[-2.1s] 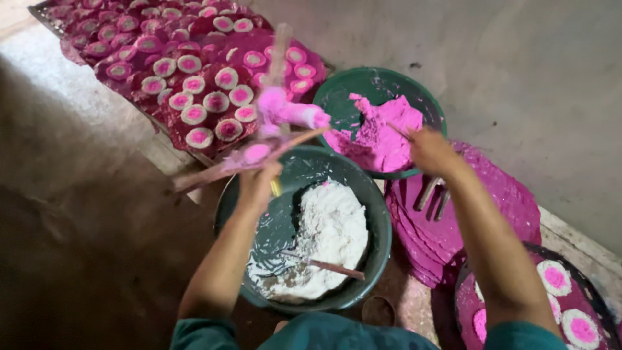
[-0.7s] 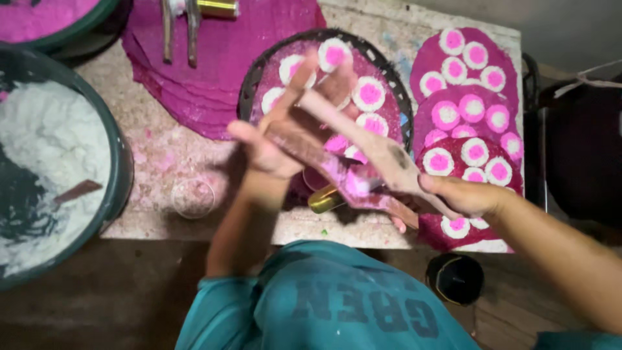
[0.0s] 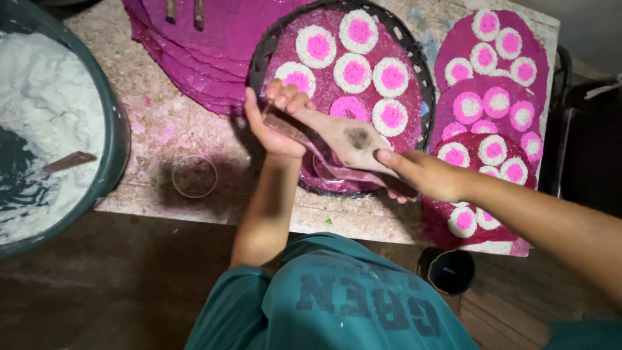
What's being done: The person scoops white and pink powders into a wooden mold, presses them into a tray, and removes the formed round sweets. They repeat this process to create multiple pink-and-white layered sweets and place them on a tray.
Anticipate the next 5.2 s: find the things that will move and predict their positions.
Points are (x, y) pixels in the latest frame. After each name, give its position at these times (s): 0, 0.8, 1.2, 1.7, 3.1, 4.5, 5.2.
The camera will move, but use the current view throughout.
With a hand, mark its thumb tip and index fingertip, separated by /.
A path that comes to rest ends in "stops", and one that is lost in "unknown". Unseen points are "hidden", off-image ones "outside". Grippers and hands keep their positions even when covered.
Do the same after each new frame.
wooden press with pink dough: (345, 146) (339, 140) (354, 123) (374, 109) (457, 153) (168, 103) (168, 103)
wooden press with white dough: (185, 10) (185, 10) (185, 10) (185, 10) (185, 10) outside (376, 141)
thin white ring mold: (330, 167) (330, 167) (330, 167) (322, 165) (271, 138) (180, 159) (193, 158)
left hand: (249, 91)/(272, 98) (247, 81)/(272, 93) (263, 64)/(294, 71) (307, 157)/(304, 117) (281, 166)/(252, 101) (183, 166)/(171, 136) (301, 55)/(336, 73)
right hand: (385, 150)/(391, 191) (372, 150)/(383, 184) (386, 138)/(391, 160) (402, 139)/(391, 151) (453, 201)/(418, 172) outside (410, 167)/(386, 199)

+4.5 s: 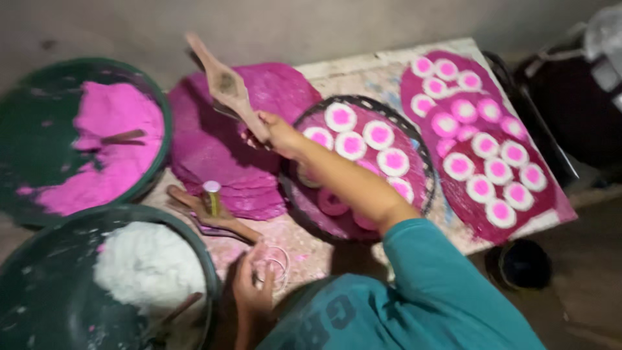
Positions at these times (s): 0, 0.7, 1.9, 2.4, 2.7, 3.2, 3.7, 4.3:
wooden press with white dough: (228, 92) (427, 214) (379, 209) (404, 203) (420, 196) (391, 192) (255, 134) (269, 149)
thin white ring mold: (275, 261) (279, 277) stops
left hand: (269, 266)/(257, 244) (348, 162)/(377, 167) (322, 168)/(337, 175) (345, 154)/(360, 162) (367, 154)/(379, 163) (322, 149)/(349, 149) (301, 261)/(298, 252) (340, 241)/(331, 228)
right hand: (254, 127)/(248, 124) (460, 222)/(448, 255) (411, 214)/(416, 236) (440, 208)/(430, 234) (452, 206)/(455, 228) (422, 195)/(411, 207) (252, 175)/(266, 155) (445, 165)/(447, 156)

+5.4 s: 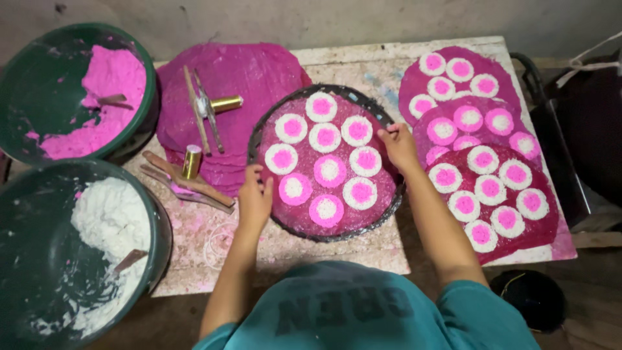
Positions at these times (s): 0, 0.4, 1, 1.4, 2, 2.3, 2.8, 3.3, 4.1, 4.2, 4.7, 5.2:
wooden press with white dough: (204, 107) (204, 107) (204, 107) (204, 107) (204, 107) (204, 107) (204, 107) (204, 107) (204, 107) (204, 107) (263, 45) (317, 168)
thin white ring mold: (219, 250) (219, 250) (219, 250) (219, 250) (219, 250) (219, 250) (219, 250) (219, 250) (330, 150) (335, 147) (351, 126) (365, 107)
magenta mesh sheet with round sweets: (326, 162) (325, 168) (474, 126) (505, 88) (465, 55) stops
round pink plastic liner sheet: hidden hidden (387, 182) (387, 182) (387, 182) (387, 182) (354, 134) (375, 78) (384, 84) stops
round black lattice tray: (327, 162) (327, 162) (327, 162) (327, 162) (366, 157) (366, 137) stops
left hand: (269, 180)/(263, 172) (276, 198)/(270, 175) (418, 121)/(419, 96) (456, 88)/(455, 63) (355, 103)/(351, 79) (278, 181)/(268, 169) (248, 209)/(235, 194) (239, 200)/(235, 198) (312, 127)/(301, 125) (311, 126)/(303, 125) (290, 160)/(284, 142) (301, 149)/(277, 123)
right hand: (382, 132)/(388, 131) (373, 125)/(375, 123) (540, 75)/(540, 74) (578, 44)/(577, 44) (536, 84)/(536, 78) (411, 127)/(409, 108) (381, 82)/(388, 70) (377, 83)/(374, 89) (345, 163)/(345, 150) (335, 141)/(335, 129) (275, 66)/(273, 60) (367, 163)/(340, 138)

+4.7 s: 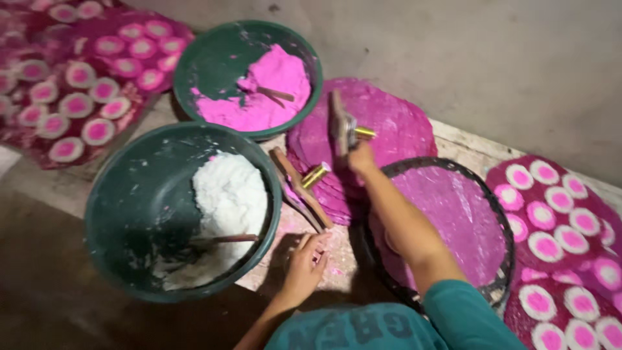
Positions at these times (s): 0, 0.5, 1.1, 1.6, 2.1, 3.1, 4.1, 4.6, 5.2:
wooden press with white dough: (343, 129) (366, 303) outside (152, 273) (35, 281) (52, 283) outside outside (34, 227)
wooden spatula for white dough: (233, 238) (233, 238) (233, 238) (233, 238) (181, 245) (148, 255) (51, 239) (96, 237) (101, 235)
thin white ring mold: (387, 231) (404, 218) stops
left hand: (327, 255)/(330, 235) (358, 272)/(348, 237) (329, 316)/(328, 298) (151, 300)/(167, 293) (52, 271)/(28, 265) (60, 286)/(26, 258) (18, 258)/outside (18, 248)/outside (60, 244)/(64, 229)
right hand: (345, 150)/(345, 144) (419, 320)/(398, 276) outside (172, 212)/(131, 210) (171, 255)/(165, 248) (109, 270)/(103, 263) (59, 258)/(35, 244) (97, 256)/(94, 243) (111, 234)/(109, 203)

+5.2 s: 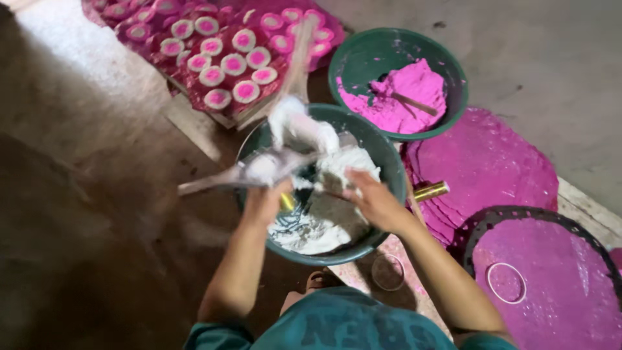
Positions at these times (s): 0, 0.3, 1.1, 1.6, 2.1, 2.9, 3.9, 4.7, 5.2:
wooden press with white dough: (272, 160) (420, 247) (543, 312) (530, 321) (497, 305) (490, 289) outside outside (503, 316)
wooden spatula for white dough: (326, 190) (326, 193) (326, 203) stops
thin white ring mold: (506, 283) (506, 283) (506, 283) (506, 283) (506, 283) (506, 283) (451, 308) (451, 275) (501, 279)
left hand: (292, 183)/(293, 172) (388, 270)/(405, 261) (532, 342)/(553, 308) (483, 239)/(506, 241) (448, 225)/(458, 232) (449, 215)/(456, 225) (456, 322)/(476, 267) (440, 291)/(444, 287) (482, 247)/(503, 251)
right hand: (348, 193)/(347, 166) (510, 218)/(491, 171) outside/(562, 326) outside (537, 337)/outside (519, 320)/(501, 329) outside outside outside

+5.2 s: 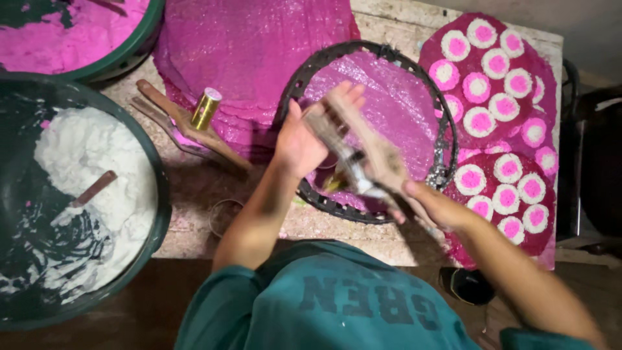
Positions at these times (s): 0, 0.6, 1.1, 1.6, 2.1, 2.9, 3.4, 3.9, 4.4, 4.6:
wooden press with white dough: (367, 163) (351, 147) (341, 134) (375, 117) (426, 129) outside (290, 323) outside outside outside
wooden spatula for white dough: (93, 189) (93, 189) (93, 189) (93, 189) (93, 189) (93, 189) (93, 189) (93, 189) (66, 101) (87, 104)
thin white ring mold: (324, 157) (324, 157) (324, 157) (324, 157) (332, 151) (368, 141) (368, 141) (368, 141) hidden hidden
left hand: (306, 118)/(339, 97) (272, 86)/(293, 103) (265, 71)/(283, 91) (309, 76)/(330, 82) (329, 173)/(330, 115) outside/(407, 336) (258, 295)/(257, 295) outside outside outside
right hand: (412, 182)/(391, 206) (379, 157)/(383, 178) (366, 150)/(366, 150) (408, 135)/(417, 143) (451, 171)/(417, 170) outside/(455, 317) outside/(418, 326) outside (53, 103)/(59, 97) (75, 109)/(83, 106)

